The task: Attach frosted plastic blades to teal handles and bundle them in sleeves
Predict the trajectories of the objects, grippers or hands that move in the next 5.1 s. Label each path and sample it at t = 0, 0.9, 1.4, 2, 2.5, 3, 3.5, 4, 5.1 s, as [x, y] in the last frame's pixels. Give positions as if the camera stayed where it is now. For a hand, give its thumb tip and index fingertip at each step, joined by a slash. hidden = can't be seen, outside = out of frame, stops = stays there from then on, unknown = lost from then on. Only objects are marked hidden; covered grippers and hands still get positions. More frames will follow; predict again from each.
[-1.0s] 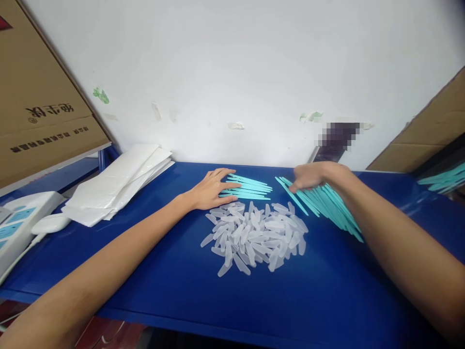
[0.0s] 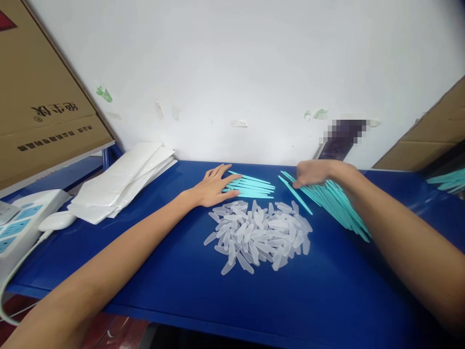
teal plastic handle: [296, 196] [296, 196] [296, 196] [296, 196] [296, 196] [296, 196] [311, 197] [289, 196] [279, 168]
small bunch of teal handles: [301, 189] [257, 168] [254, 174] stops
left hand: [240, 192]/[243, 176] [240, 185]/[239, 166] [237, 179]/[231, 162] [236, 179]/[233, 167] [235, 178]/[231, 166] [234, 177]/[231, 166] [230, 175]/[231, 170] [225, 173]/[222, 183] [229, 205]/[230, 207]
right hand: [293, 188]/[307, 179] [251, 171]/[260, 167] [250, 175]/[258, 173] [251, 173]/[258, 173] [249, 171]/[256, 170] [277, 187]/[290, 182] [299, 187]/[304, 188] [273, 197]/[276, 199] [299, 188]/[302, 198]

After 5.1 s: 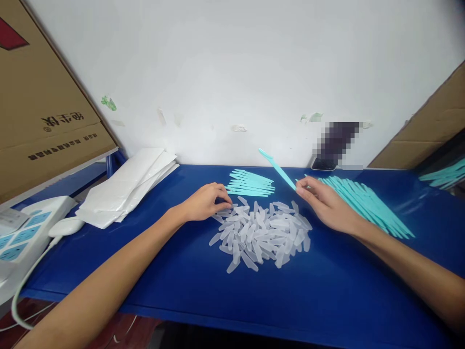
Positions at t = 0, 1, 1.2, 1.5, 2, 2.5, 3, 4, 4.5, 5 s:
teal plastic handle: [278, 170] [273, 190] [273, 191] [267, 200] [264, 194] [256, 195] [249, 197] stops
frosted plastic blade: [227, 207] [233, 189] [234, 185] [234, 187] [236, 193] [237, 193] [231, 193] stops
frosted plastic blade: hidden hidden hidden hidden hidden hidden hidden [234, 210] [223, 203] [225, 203]
left hand: [232, 206]/[232, 208] [229, 195]/[229, 193] [228, 192]/[225, 191] [230, 194]/[225, 188] [232, 198]/[232, 198] [230, 195]/[232, 194] [222, 193]/[223, 189] [237, 215]/[248, 204] [225, 204]/[225, 206] [224, 202]/[223, 206]
right hand: [298, 188]/[301, 197] [301, 192]/[302, 198] [298, 193]/[299, 197] [293, 198]/[294, 203] [296, 194]/[297, 199] [284, 201]/[285, 201] [292, 198]/[287, 199] [261, 195]/[263, 198] [273, 192]/[278, 197] [275, 193]/[280, 196]

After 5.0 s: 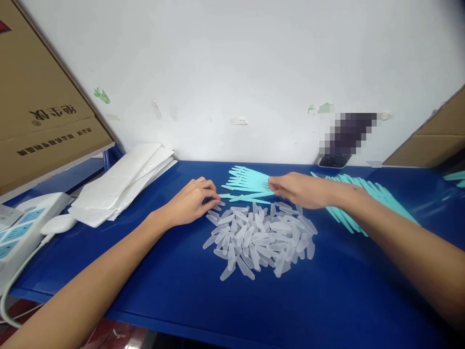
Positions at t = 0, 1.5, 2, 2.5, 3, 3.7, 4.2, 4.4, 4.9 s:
teal plastic handle: [251, 196] [244, 202] [241, 201] [245, 197] [242, 199] stops
frosted plastic blade: hidden hidden hidden hidden [211, 210] [213, 208] [214, 196] [215, 188] [212, 185]
left hand: [221, 202]/[220, 205] [216, 204]/[218, 206] [216, 202]/[218, 205] [219, 196]/[221, 198] [208, 180]/[210, 189] [216, 210]/[214, 208] [219, 198]/[214, 200] [218, 191]/[214, 190] [217, 190]/[214, 185]
right hand: [277, 193]/[282, 195] [272, 199]/[263, 201] [262, 203]/[259, 209] [261, 197]/[261, 202] [257, 202]/[256, 202] [263, 191]/[263, 194] [267, 189]/[268, 194] stops

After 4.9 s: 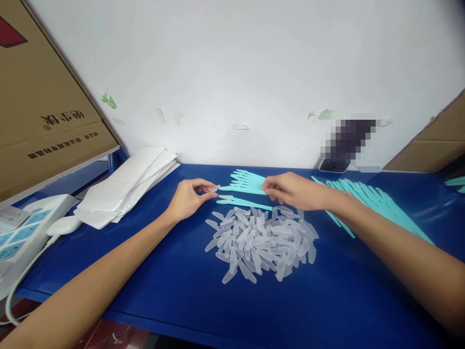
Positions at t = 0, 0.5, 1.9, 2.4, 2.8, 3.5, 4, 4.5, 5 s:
teal plastic handle: [246, 189] [241, 197] [244, 200] [244, 200] [244, 200] [244, 200] hidden hidden hidden
teal plastic handle: hidden hidden [251, 186] [252, 186] [254, 187] [254, 185] [252, 188] [241, 194] [241, 194]
frosted plastic blade: hidden hidden [232, 213] [231, 209] [230, 207] [223, 190] [224, 194] [220, 190] [219, 189]
left hand: [220, 194]/[217, 189] [225, 197]/[224, 193] [238, 217]/[235, 216] [230, 210]/[229, 209] [228, 207]/[226, 209] [223, 193]/[223, 191] [227, 197]/[227, 193] [218, 190]/[219, 188] [216, 212]/[214, 211]
right hand: [269, 194]/[268, 198] [260, 196]/[261, 203] [274, 196]/[278, 198] [274, 190]/[278, 193] [279, 186]/[286, 189] [280, 181]/[287, 186] [275, 184]/[283, 189] [272, 190]/[272, 192] [273, 189]/[275, 193]

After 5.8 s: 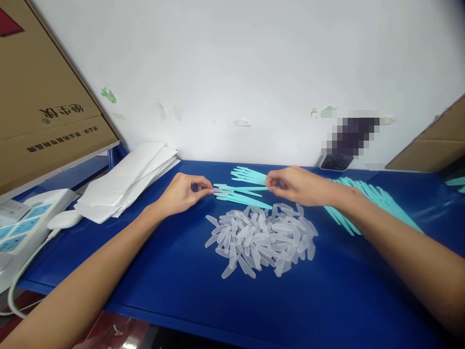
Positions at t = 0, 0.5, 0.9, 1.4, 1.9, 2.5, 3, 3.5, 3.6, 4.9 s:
teal plastic handle: hidden hidden hidden hidden hidden [247, 187] [250, 188] [254, 162] [251, 165] [237, 180]
frosted plastic blade: hidden hidden hidden hidden hidden hidden [237, 209] [226, 205] [224, 204] [207, 180]
left hand: [214, 191]/[212, 192] [214, 190]/[213, 192] [215, 189]/[213, 191] [217, 189]/[216, 191] [220, 189]/[219, 185] [240, 204]/[236, 212] [245, 213]/[249, 213] unknown
right hand: [271, 191]/[271, 193] [272, 190]/[272, 192] [275, 187]/[275, 188] [275, 188]/[274, 190] [266, 191]/[265, 195] [270, 189]/[272, 192] [269, 193]/[275, 195] [270, 176]/[274, 180] [269, 177]/[272, 180] [263, 186]/[268, 189]

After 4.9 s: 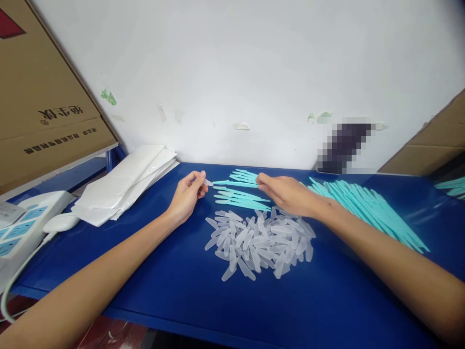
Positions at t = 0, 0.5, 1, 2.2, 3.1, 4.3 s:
teal plastic handle: [237, 183] [237, 187] [239, 183] [243, 192] stops
frosted plastic blade: [207, 182] [208, 183] [213, 184] hidden [221, 188] [221, 188]
teal plastic handle: hidden hidden hidden [249, 185] [251, 179] [250, 170]
frosted plastic blade: hidden hidden hidden [236, 215] [231, 212] [217, 182]
left hand: [208, 172]/[204, 185] [208, 172]/[204, 185] [211, 175]/[209, 189] [237, 215]/[247, 209] [228, 208]/[233, 213] [215, 175]/[212, 185]
right hand: [262, 189]/[267, 192] [260, 189]/[267, 195] [262, 183]/[268, 188] [271, 189]/[273, 194] [273, 174]/[276, 179] [280, 159]/[279, 164]

